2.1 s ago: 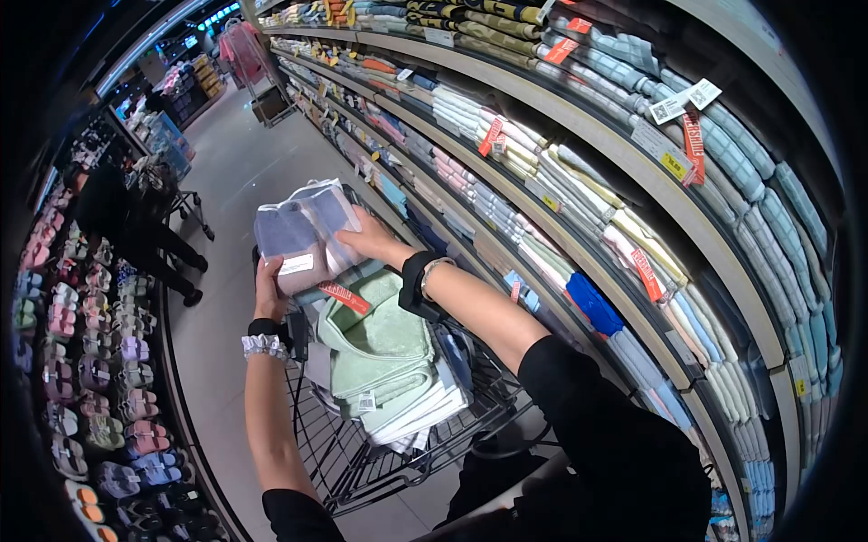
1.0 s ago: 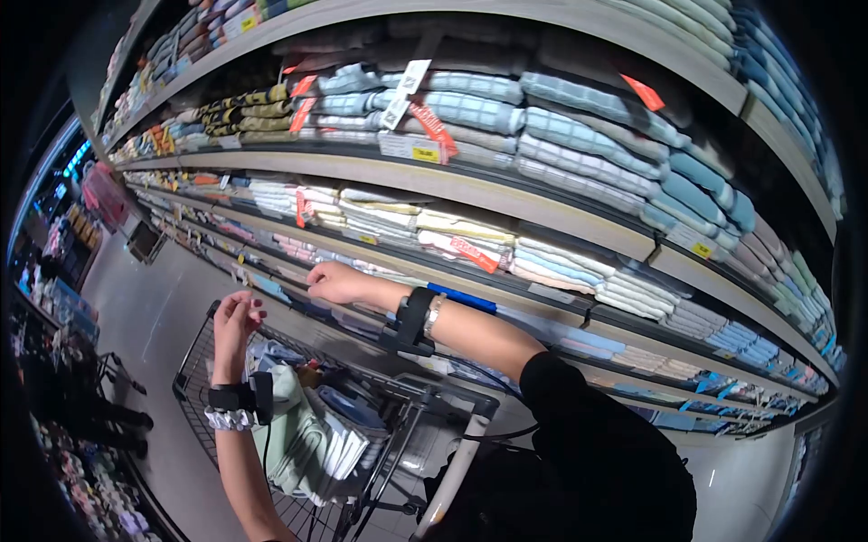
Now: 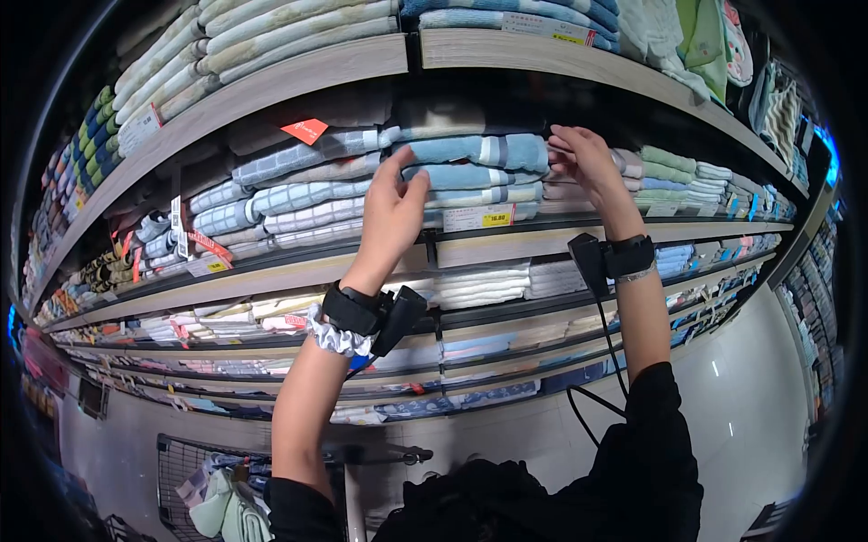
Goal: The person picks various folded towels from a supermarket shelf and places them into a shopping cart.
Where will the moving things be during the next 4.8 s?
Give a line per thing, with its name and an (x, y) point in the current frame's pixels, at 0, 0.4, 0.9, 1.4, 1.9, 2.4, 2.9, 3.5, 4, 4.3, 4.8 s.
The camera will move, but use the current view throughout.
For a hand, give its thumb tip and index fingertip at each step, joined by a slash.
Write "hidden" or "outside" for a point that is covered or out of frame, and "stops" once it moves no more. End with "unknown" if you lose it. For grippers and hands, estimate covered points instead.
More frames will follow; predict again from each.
blue, navy and cream color-block towel: (461, 119) (461, 119) (456, 111) (491, 127) (504, 155) (501, 171) (506, 212) (503, 291) (480, 287) (464, 284) (451, 275)
left hand: (423, 175)/(410, 153) (423, 155)/(394, 127) (415, 152)/(394, 123) (412, 163)/(400, 114) (436, 193)/(436, 156) (448, 195)/(428, 171) (458, 248)/(452, 209) (450, 291)/(451, 258) (428, 275)/(422, 219) (393, 275)/(397, 254) (384, 288)/(397, 275)
right hand: (554, 125)/(556, 129) (532, 113)/(533, 124) (518, 98)/(506, 94) (561, 109)/(558, 114) (574, 157)/(564, 143) (563, 157)/(555, 151) (563, 256)/(552, 213) (557, 255)/(551, 243) (529, 271)/(528, 230) (513, 290)/(516, 239) (510, 269)/(513, 223)

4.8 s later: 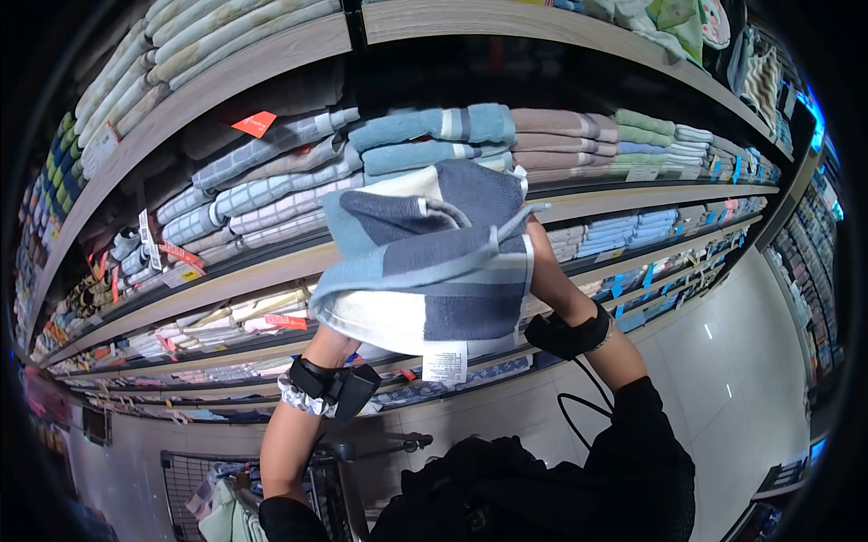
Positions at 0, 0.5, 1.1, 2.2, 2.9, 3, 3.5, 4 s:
blue, navy and cream color-block towel: (427, 260) (438, 265) (449, 285) (474, 321) (451, 336) (450, 336) (444, 343) (438, 339)
left hand: (360, 281)/(372, 266) (375, 289)/(379, 251) (371, 266)/(390, 241) (391, 300)/(411, 281) (409, 320)/(404, 301) (405, 320)/(401, 303) (400, 320)/(402, 306) (380, 307)/(395, 301)
right hand: (486, 250)/(487, 201) (508, 224)/(492, 203) (557, 187)/(497, 196) (510, 296)/(503, 283) (498, 308)/(492, 304) (506, 301)/(495, 301) (511, 286)/(482, 290) (493, 304)/(493, 284)

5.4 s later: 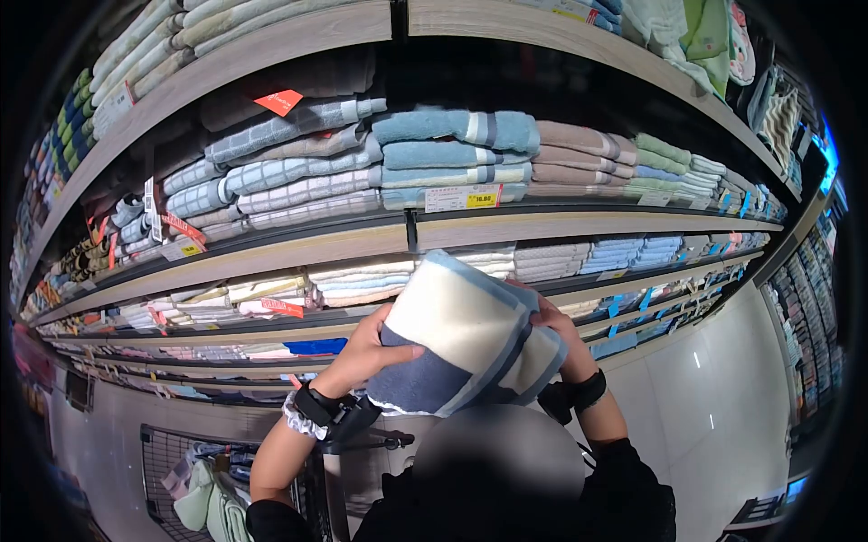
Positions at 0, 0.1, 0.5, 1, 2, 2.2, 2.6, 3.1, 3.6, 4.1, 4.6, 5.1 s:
blue, navy and cream color-block towel: (461, 339) (464, 329) (475, 327) (506, 332) (498, 382) (494, 381) (481, 381) (490, 364) (483, 347) (503, 331) (504, 336) (499, 341)
left hand: (421, 355)/(420, 311) (423, 349)/(421, 304) (419, 351)/(415, 296) (433, 320)/(454, 319) (494, 375)/(504, 358) (485, 387)/(501, 370) (477, 365)/(483, 342) (470, 370)/(481, 345) (449, 337)/(456, 318) (476, 374)/(455, 301) (460, 341)/(464, 314) (422, 309)/(445, 307)
right hand: (535, 320)/(509, 287) (536, 311)/(514, 279) (533, 318)/(525, 295) (527, 287)/(520, 272) (516, 327)/(507, 282) (504, 396)/(473, 332) (496, 377)/(475, 338) (509, 343)/(486, 305) (522, 327)/(509, 313) (530, 296)/(521, 292) (541, 299)/(529, 295) (540, 305)/(524, 303)

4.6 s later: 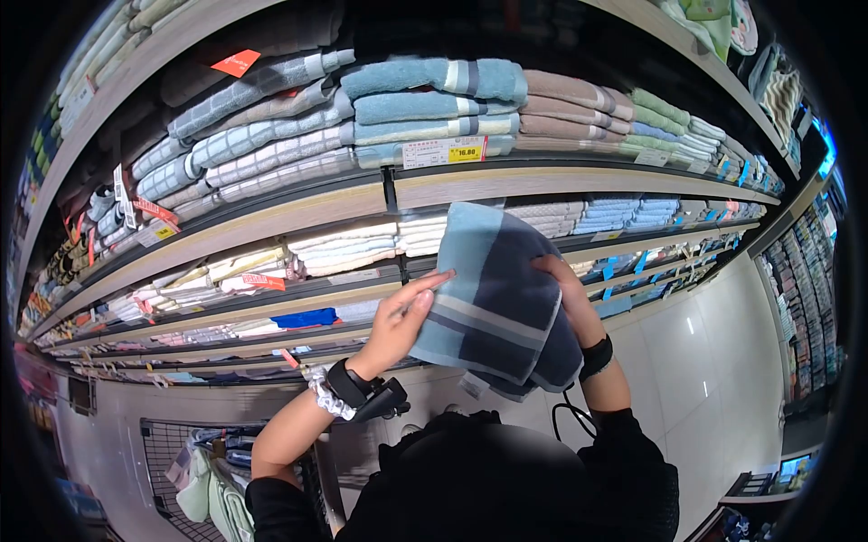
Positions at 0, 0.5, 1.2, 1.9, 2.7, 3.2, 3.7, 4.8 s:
blue, navy and cream color-block towel: (495, 301) (489, 305) (457, 304) (230, 376) (192, 497) (165, 506) hidden hidden
left hand: (446, 307)/(449, 276) (404, 272)/(429, 269) (395, 295)/(392, 262) (181, 391)/(197, 368) (173, 510)/(181, 500) (161, 485)/(168, 478) (153, 452)/(156, 449) (310, 76)/(305, 66)
right hand: (534, 259)/(521, 254) (534, 266)/(516, 263) (506, 261)/(486, 258) (245, 335)/(228, 315) (171, 481)/(163, 443) (162, 503)/(155, 489) (162, 482)/(164, 474) (469, 20)/(459, 16)

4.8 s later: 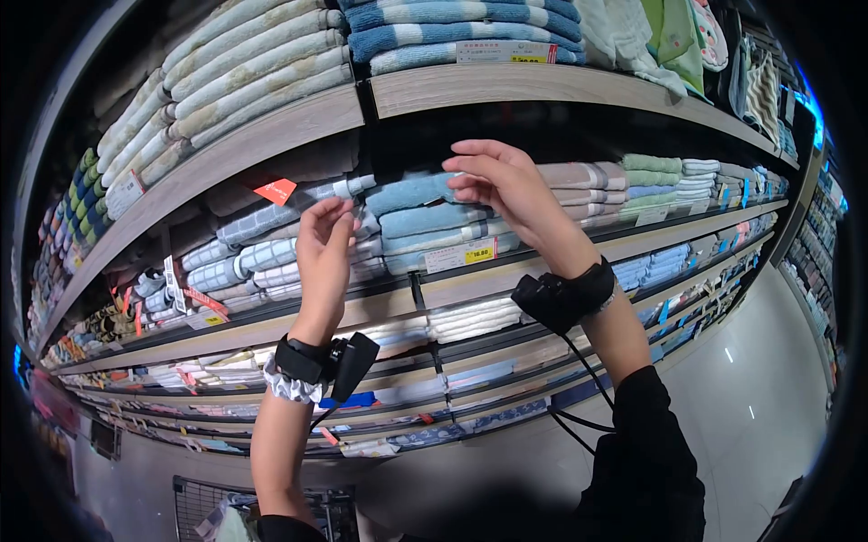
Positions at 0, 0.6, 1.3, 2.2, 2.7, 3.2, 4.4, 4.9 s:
beige checked towel with FASHION lettering: (282, 173) (275, 174) (280, 185) (281, 199) (294, 201) (305, 223) (474, 343) (476, 369)
left hand: (345, 215)/(339, 201) (219, 217)/(207, 211) (210, 221)/(209, 221) (218, 240)/(232, 239) (207, 214)/(238, 222) (218, 243)/(240, 236) (412, 391)/(412, 353) (417, 410)/(414, 371)
right hand: (464, 158)/(457, 149) (328, 142)/(322, 141) (318, 165)/(336, 180) (311, 193)/(340, 168) (321, 181)/(344, 204) (335, 249)/(356, 208) (528, 349)/(531, 325) (528, 370)/(523, 352)

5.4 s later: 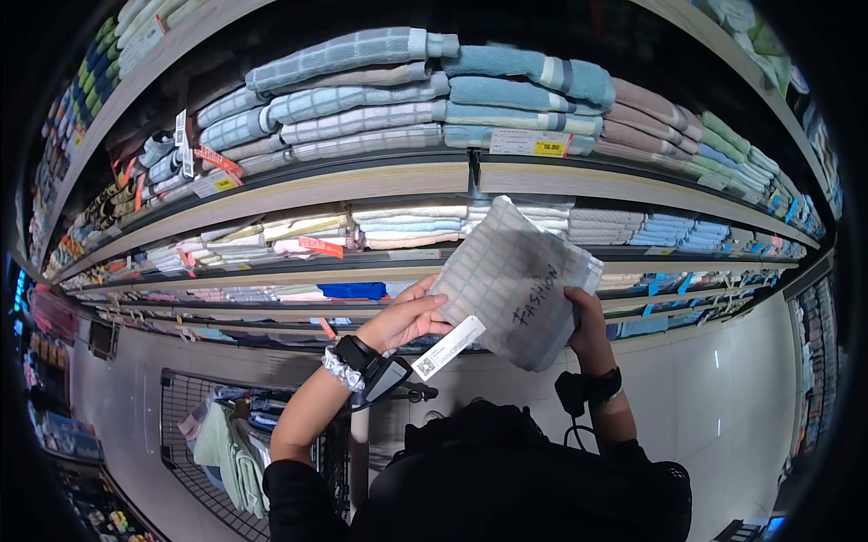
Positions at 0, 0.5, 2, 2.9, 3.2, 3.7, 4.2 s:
beige checked towel with FASHION lettering: (515, 285) (516, 280) (206, 412) (207, 463) (203, 455) (189, 456) hidden
right hand: (569, 289)/(559, 275) (570, 283)/(559, 268) (209, 388)/(209, 369) (215, 443)/(204, 425) (216, 442)/(211, 426) (210, 359)/(200, 315) (479, 37)/(498, 28)

